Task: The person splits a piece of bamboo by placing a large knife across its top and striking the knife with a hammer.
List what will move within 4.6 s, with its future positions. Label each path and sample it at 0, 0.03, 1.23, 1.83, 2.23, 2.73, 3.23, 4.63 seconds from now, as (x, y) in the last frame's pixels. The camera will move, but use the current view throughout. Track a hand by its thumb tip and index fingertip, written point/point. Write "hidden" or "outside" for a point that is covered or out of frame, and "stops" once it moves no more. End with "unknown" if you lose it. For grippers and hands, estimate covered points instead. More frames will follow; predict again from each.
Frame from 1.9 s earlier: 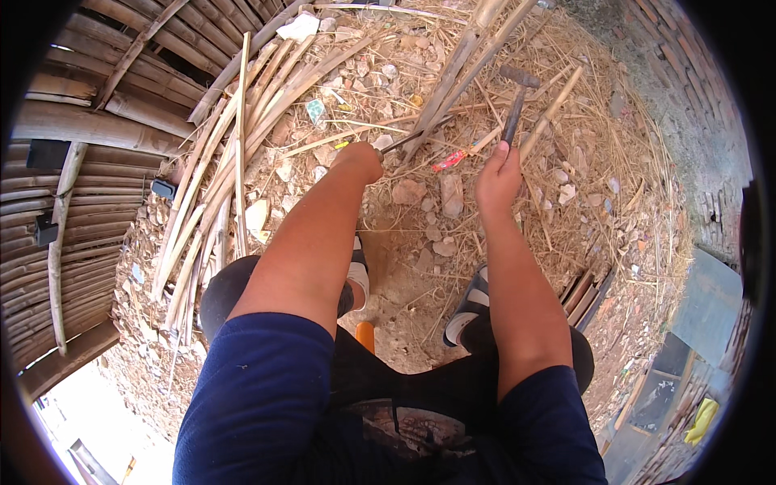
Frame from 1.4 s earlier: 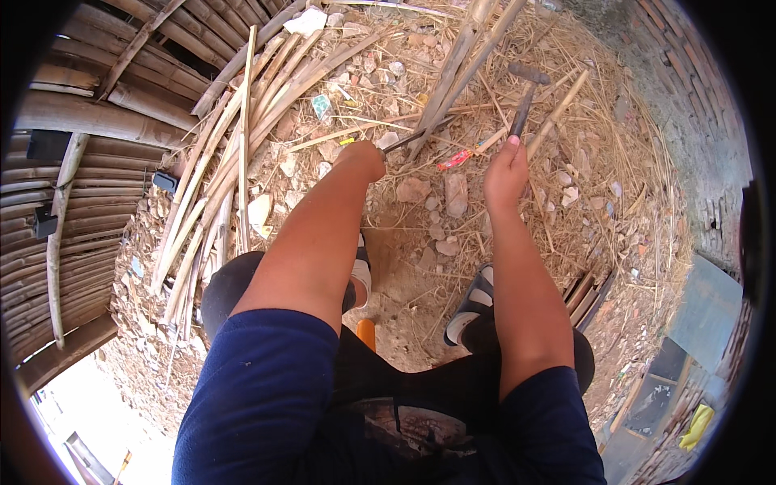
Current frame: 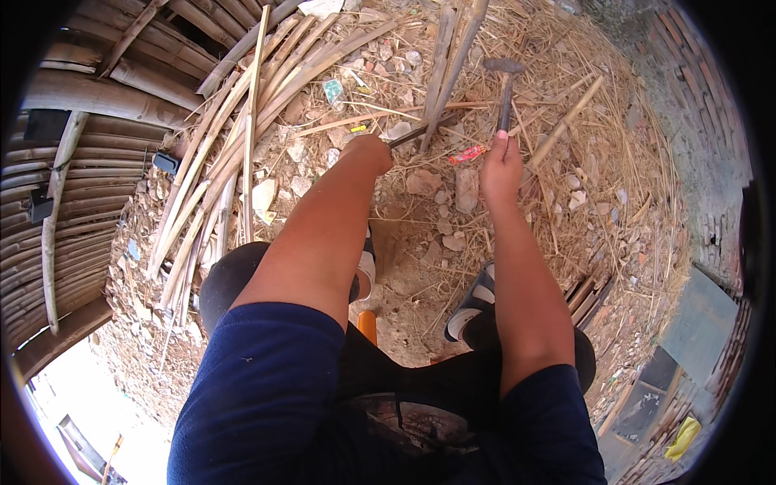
large knife with wooden handle: (407, 137) (406, 137) (406, 140) (406, 139) (406, 141) (405, 148) (407, 153) (426, 159)
hammer: (504, 99) (503, 101) (509, 85) (514, 87) (472, 121) (460, 139) (463, 158) (499, 153)
split bamboo strip: (453, 73) (452, 72) (453, 71) (453, 74) (453, 78) (463, 74) (477, 76) (488, 85)
left hand: (377, 163)/(376, 158) (378, 164)/(377, 159) (381, 161)/(378, 159) (380, 161)/(376, 158) (381, 162)/(378, 159) (380, 170)/(377, 164) (383, 171)/(380, 168) (409, 185)/(391, 188)
right hand: (499, 132)/(490, 145) (493, 138)/(487, 151) (510, 117)/(494, 138) (503, 125)/(495, 138) (477, 144)/(477, 159) (467, 160)/(469, 178) (464, 174)/(471, 190) (501, 167)/(487, 185)

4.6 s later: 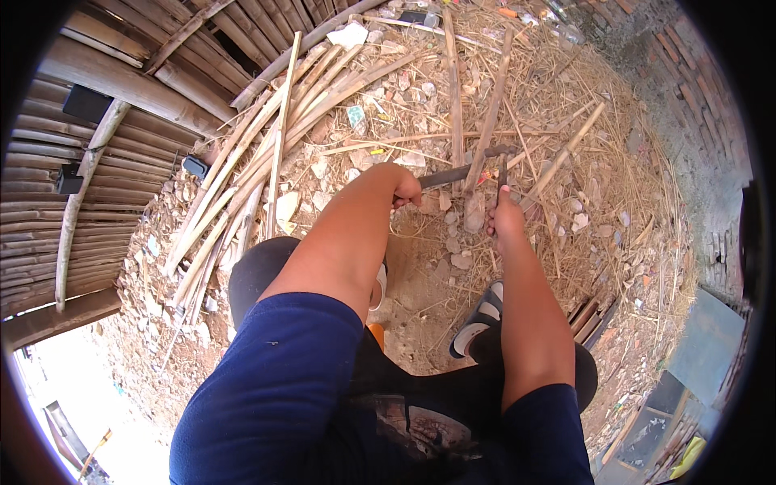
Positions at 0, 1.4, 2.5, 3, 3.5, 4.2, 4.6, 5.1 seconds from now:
large knife with wooden handle: (436, 179) (324, 228) (291, 227) (289, 228) (300, 231) (359, 131) (492, 167) (607, 245)
hammer: (502, 173) (651, 294) (659, 286) (660, 297) (658, 308) (662, 274) (668, 248) (687, 254)
split bamboo strip: (456, 95) (398, 140) (338, 187) (326, 195) (343, 199) (422, 241) (550, 315) (626, 362)
split bamboo strip: (492, 112) (393, 134) hidden hidden hidden hidden (570, 68) (628, 213)
left hand: (421, 203)/(404, 204) (328, 260)/(304, 270) (293, 261)/(276, 260) (296, 274)/(277, 272) (300, 279)/(280, 274) (344, 211)/(304, 187) (450, 258)/(402, 198) (544, 305)/(500, 247)
right hand: (505, 186)/(492, 204) (655, 310)/(627, 310) (664, 302)/(634, 297) (665, 309)/(638, 309) (664, 316)/(638, 316) (664, 289)/(633, 293) (649, 278)/(619, 283) (660, 291)/(631, 289)

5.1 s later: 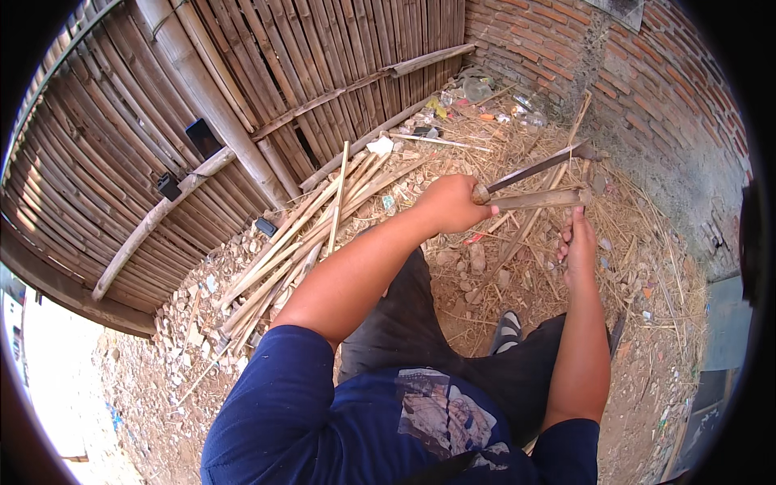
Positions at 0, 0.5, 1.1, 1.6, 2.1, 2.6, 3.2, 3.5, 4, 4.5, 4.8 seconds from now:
large knife with wooden handle: (512, 179) (547, 194) (576, 227) (547, 208) (449, 148) (516, 156) (607, 185) (613, 201) (593, 218) (596, 223) (602, 227)
hammer: (583, 178) (598, 190) (640, 223) (667, 248) (686, 261) (674, 283) (631, 218) (639, 220) (619, 232) (618, 231) (624, 237)
split bamboo strip: (533, 200) (551, 213) (560, 254) (554, 264) (574, 258) (559, 272) (559, 281) stops
split bamboo strip: (548, 188) (559, 209) (578, 234) (589, 237) (615, 277) (556, 299) stops
small orange stool: hidden hidden hidden hidden hidden hidden hidden hidden hidden (403, 401) (447, 390)
left hand: (495, 214)/(470, 203) (525, 230)/(498, 215) (550, 254)/(532, 239) (515, 218)/(501, 212) (452, 169)/(439, 179) (509, 172)/(518, 189) (609, 208)/(602, 217) (445, 229)/(428, 222) (369, 321)/(363, 329) (367, 303)/(361, 311) (385, 282)/(382, 287)
right hand: (578, 205)/(568, 222) (590, 214)/(579, 230) (607, 235)/(608, 238) (631, 255)/(635, 262) (660, 246)/(656, 261) (654, 265)/(648, 283) (605, 244)/(606, 249) (608, 247)/(615, 253) (597, 257)/(607, 263) (597, 250)/(608, 257) (599, 258)/(611, 264)

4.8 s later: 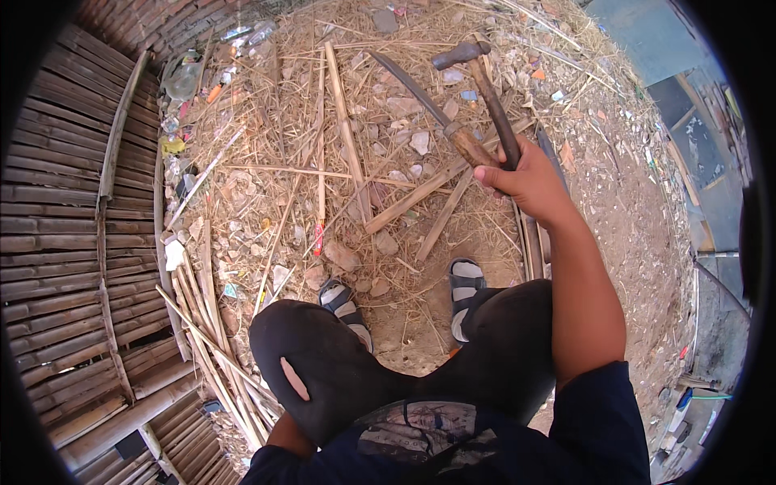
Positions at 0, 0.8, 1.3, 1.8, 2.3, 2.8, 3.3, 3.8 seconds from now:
large knife with wooden handle: (441, 119) (444, 106) (421, 112) (496, 105) (545, 107) (552, 101) (523, 95) (460, 96)
hammer: (491, 101) (511, 95) (494, 91) (553, 101) (594, 115) (602, 112) (578, 94) (516, 85)
split bamboo strip: (443, 179) (443, 179) (443, 179) (443, 179) (457, 162) (341, 92) (199, 207) (191, 243)
split bamboo strip: (453, 200) (453, 200) (453, 200) (453, 200) (453, 200) (449, 157) (323, 165) (245, 162)
small orange stool: (446, 358) hidden hidden hidden (480, 336) hidden hidden hidden
left hand: (307, 361)/(310, 361) (210, 363)/(204, 355) (341, 175)/(322, 168) (394, 227)/(381, 205) (387, 208)/(377, 197) (236, 179)/(228, 180) (217, 319)/(218, 320) (230, 280)/(230, 276)
right hand: (476, 174)/(500, 160) (475, 176)/(503, 171) (458, 173)/(489, 166) (521, 162)/(545, 162) (560, 157)/(577, 167) (564, 152)/(579, 161) (544, 143)/(564, 156) (482, 140)/(504, 147)

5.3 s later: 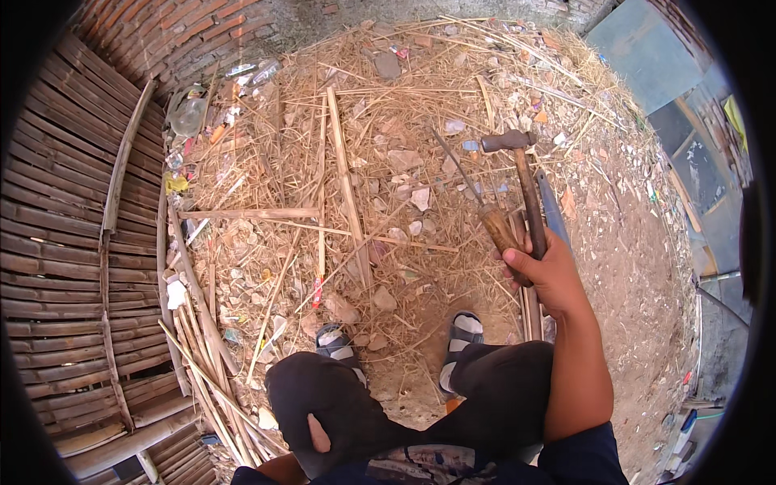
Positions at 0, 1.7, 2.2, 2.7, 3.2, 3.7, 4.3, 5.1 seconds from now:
large knife with wooden handle: (478, 200) (445, 241) (438, 231) (382, 257) (276, 265) (284, 304) (272, 313) (275, 307)
hammer: (527, 188) (510, 217) (505, 198) (431, 246) (597, 218) (566, 319) (567, 313) (551, 266)
wide half-round bamboo piece: (547, 283) (547, 283) (547, 283) (547, 283) (547, 283) (547, 283) (547, 283) (558, 295)
small orange stool: (449, 407) hidden hidden hidden hidden hidden hidden (408, 410)
right hand: (504, 249)/(522, 247) (479, 294)/(504, 283) (456, 292)/(479, 276) (409, 346)/(431, 313) (563, 274)/(569, 263) (546, 341)/(558, 341) (550, 340)/(561, 338) (540, 293)/(554, 291)

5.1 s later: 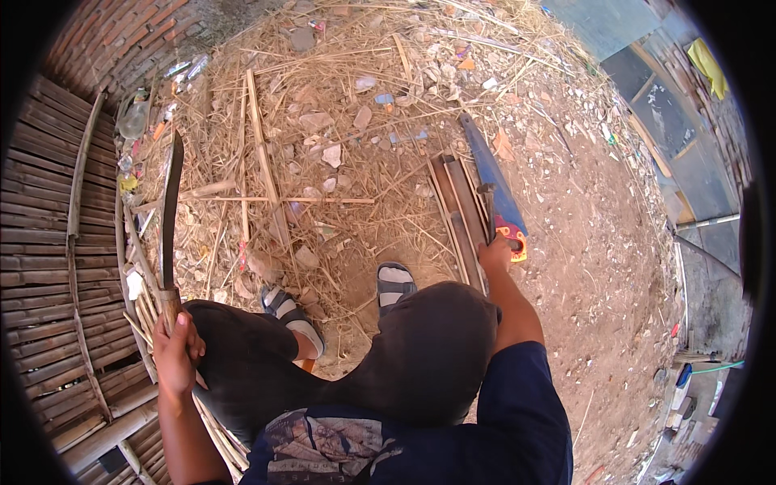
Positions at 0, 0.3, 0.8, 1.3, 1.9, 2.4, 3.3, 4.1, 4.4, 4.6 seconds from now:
large knife with wooden handle: (169, 261) (172, 258) (149, 250) (101, 282) (92, 279) (100, 272) (16, 270) hidden hidden hidden
hammer: (490, 213) (494, 211) (547, 168) outside outside outside (210, 52) (200, 88) outside (157, 14)
wide half-round bamboo piece: (484, 236) (484, 231) (500, 258) (433, 56) (271, 52) (223, 78) (148, 86) (108, 138) (133, 146) (142, 143)
left hand: (180, 312)/(186, 318) (184, 308)/(189, 316) (163, 317)/(175, 317) (126, 352)/(140, 344) (118, 359)/(134, 343) (124, 348)/(138, 337) (52, 376)/(78, 347) unknown
right hand: (482, 243)/(498, 239) (487, 241)/(501, 238) (528, 206)/(540, 208) (464, 2)/(497, 15) (250, 5)/(272, 1) (207, 46)/(228, 41) (194, 99)/(211, 98) (170, 166)/(191, 143) (119, 130)/(149, 76) (106, 155)/(130, 107)

